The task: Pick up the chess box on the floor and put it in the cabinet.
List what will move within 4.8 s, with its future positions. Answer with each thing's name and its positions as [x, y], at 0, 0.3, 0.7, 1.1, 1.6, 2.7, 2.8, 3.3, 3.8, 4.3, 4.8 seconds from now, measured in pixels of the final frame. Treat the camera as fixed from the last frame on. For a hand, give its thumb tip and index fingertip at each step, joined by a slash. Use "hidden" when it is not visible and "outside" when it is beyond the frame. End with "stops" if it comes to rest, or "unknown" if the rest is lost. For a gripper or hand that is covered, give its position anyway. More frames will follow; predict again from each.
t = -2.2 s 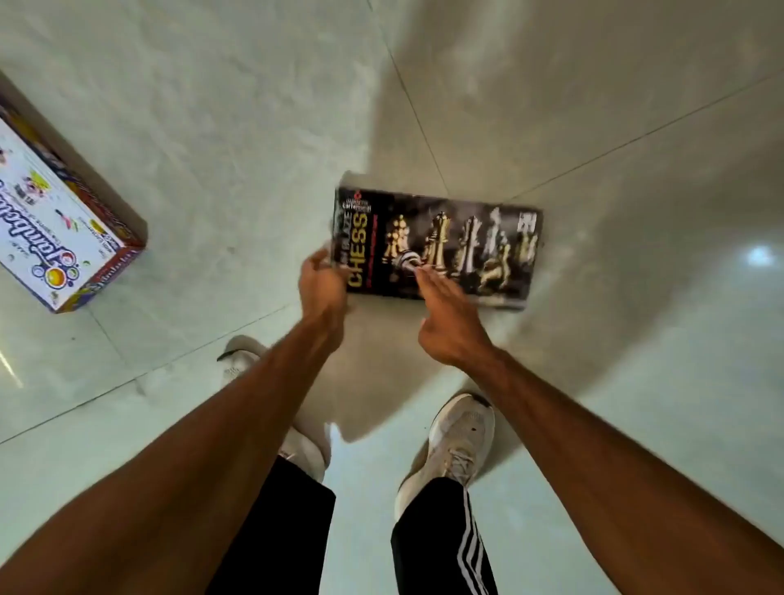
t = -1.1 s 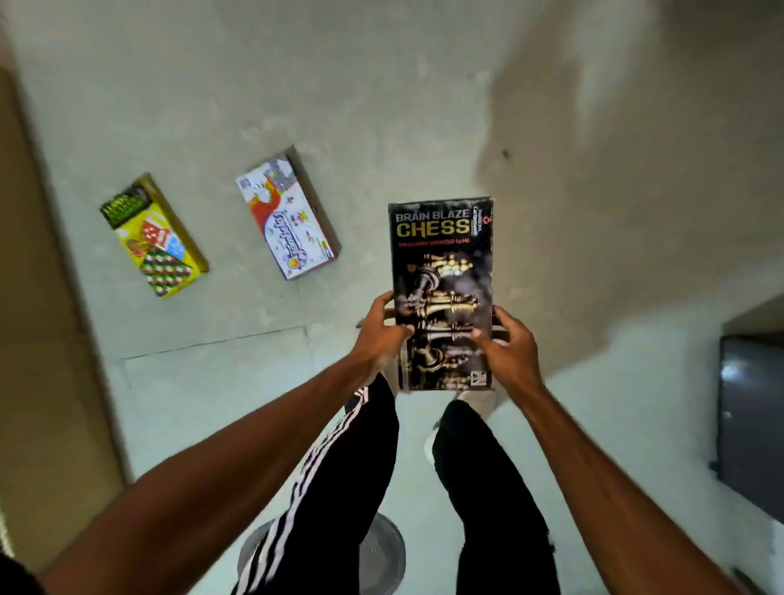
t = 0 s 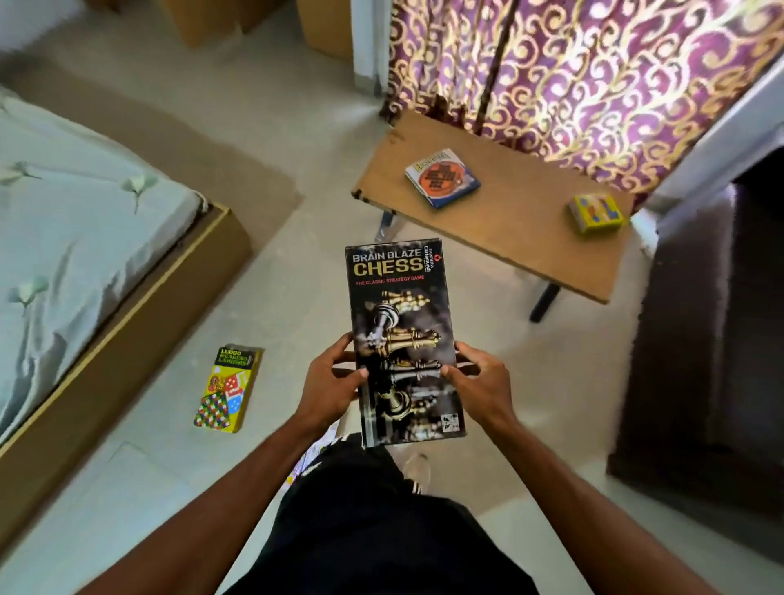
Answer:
black chess box: [404, 342] [376, 240] [311, 124] [236, 42] outside outside outside outside outside outside outside
left hand: [365, 373]/[361, 332] [345, 268]/[333, 238] [287, 146]/[272, 127] [216, 57]/[198, 46] outside outside outside outside outside outside outside
right hand: [442, 367]/[453, 344] [412, 250]/[416, 234] [342, 130]/[348, 121] [262, 43]/[265, 39] outside outside outside outside outside outside outside

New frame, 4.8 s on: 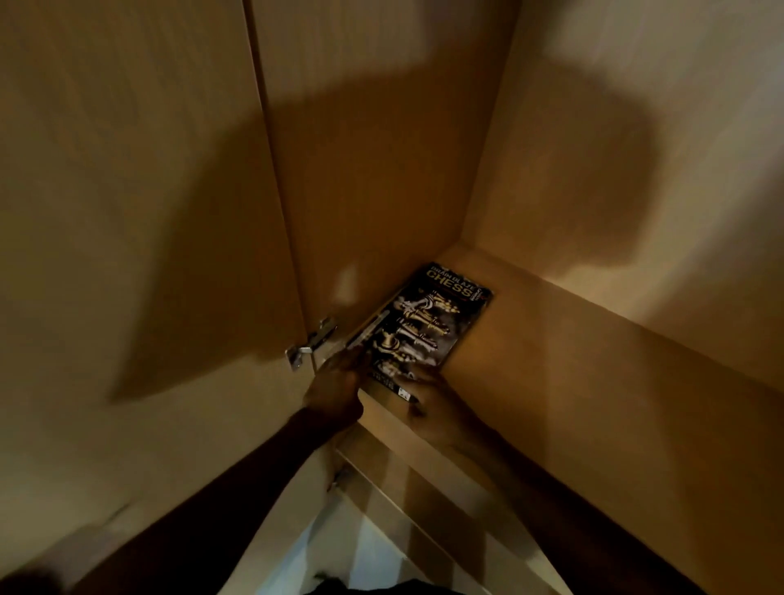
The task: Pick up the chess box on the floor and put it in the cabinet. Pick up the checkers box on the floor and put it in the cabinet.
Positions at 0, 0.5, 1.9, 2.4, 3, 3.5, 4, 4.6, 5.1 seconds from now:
left hand: [344, 391]/[368, 348] [367, 396]/[366, 357] unknown

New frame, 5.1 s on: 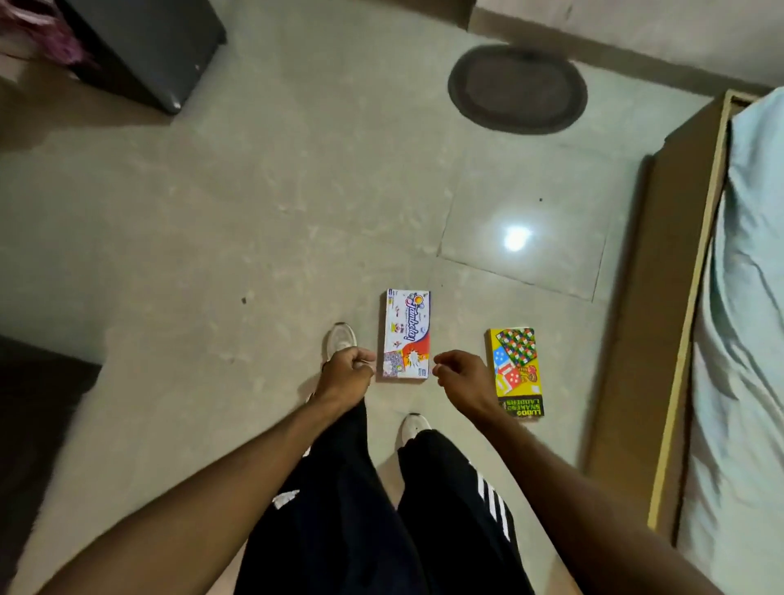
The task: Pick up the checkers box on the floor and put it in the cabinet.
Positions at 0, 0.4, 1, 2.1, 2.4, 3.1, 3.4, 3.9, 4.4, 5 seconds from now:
white Tambola game box: [405, 334] [405, 334] [410, 306] [680, 458] outside outside outside outside outside hidden
left hand: [368, 372]/[376, 364] [384, 318]/[390, 316] [403, 315]/[393, 306] [695, 414]/[710, 384] [756, 557]/[782, 555] outside outside outside outside outside
right hand: [438, 368]/[432, 362] [417, 324]/[417, 321] [421, 315]/[428, 308] [667, 503]/[687, 532] outside outside outside outside outside unknown

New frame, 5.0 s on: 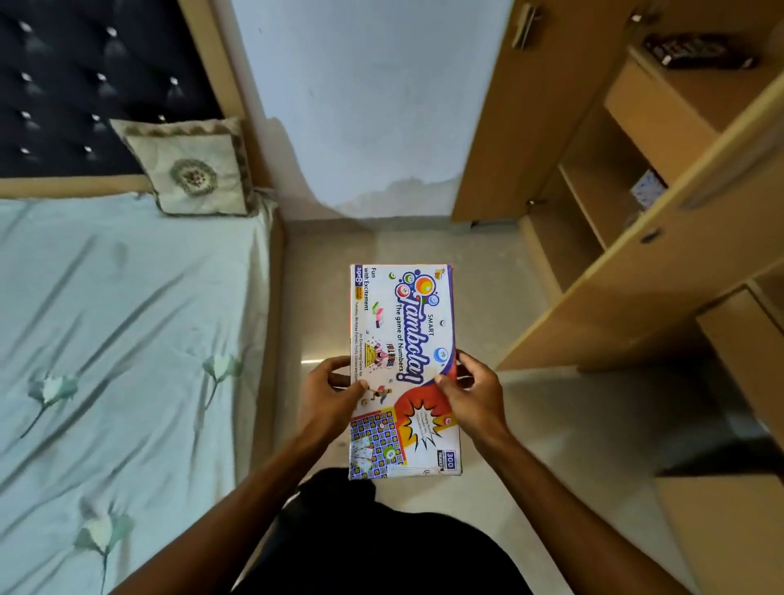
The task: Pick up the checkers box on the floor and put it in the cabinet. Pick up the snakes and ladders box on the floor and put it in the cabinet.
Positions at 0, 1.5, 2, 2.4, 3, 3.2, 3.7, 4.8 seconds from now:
white Tambola game box: [404, 369] [652, 24] [732, 0] outside outside outside hidden hidden
left hand: [364, 381]/[352, 361] [624, 38]/[627, 27] [685, 26]/[707, 12] [656, 29]/[678, 21] [647, 40]/[645, 29] [601, 50]/[596, 42] [462, 122]/[453, 120] [300, 360]/[285, 364]
right hand: [437, 375]/[442, 357] [658, 58]/[669, 46] [725, 32]/[735, 24] [689, 47]/[691, 34] [677, 41]/[681, 23] [624, 49]/[620, 42] [476, 104]/[466, 106] [253, 318]/[246, 331]

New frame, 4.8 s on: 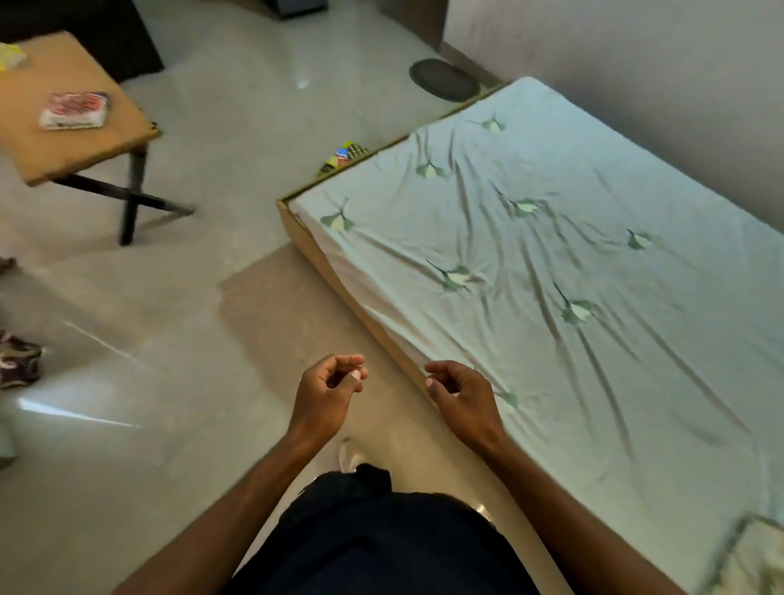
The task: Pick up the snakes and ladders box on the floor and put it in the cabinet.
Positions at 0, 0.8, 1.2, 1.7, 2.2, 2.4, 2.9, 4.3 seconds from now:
yellow Ludo snakes and ladders box: [343, 159] [343, 159] [343, 159] [343, 159] [343, 159] [343, 159] [343, 159] [324, 134]
left hand: [355, 375]/[364, 363] [143, 101]/[144, 90] [125, 28]/[126, 22] outside outside outside [325, 11]/[326, 15] [325, 111]/[336, 124]
right hand: [429, 382]/[426, 370] [198, 89]/[193, 86] [167, 25]/[161, 20] outside outside outside [308, 26]/[313, 29] [319, 116]/[321, 125]

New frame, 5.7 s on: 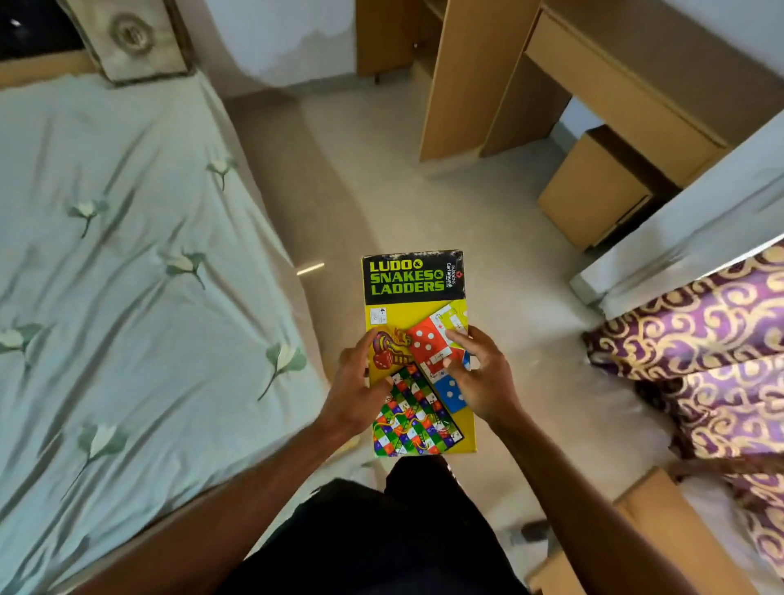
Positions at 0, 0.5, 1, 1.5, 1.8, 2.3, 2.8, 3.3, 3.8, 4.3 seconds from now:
yellow Ludo snakes and ladders box: [418, 352] [436, 158] [375, 42] outside outside outside outside outside outside outside
left hand: [392, 381]/[386, 327] [419, 175]/[405, 145] [360, 55]/[347, 32] outside outside outside outside outside outside outside
right hand: [450, 360]/[448, 331] [457, 170]/[451, 149] [393, 58]/[386, 37] outside outside outside outside outside outside outside

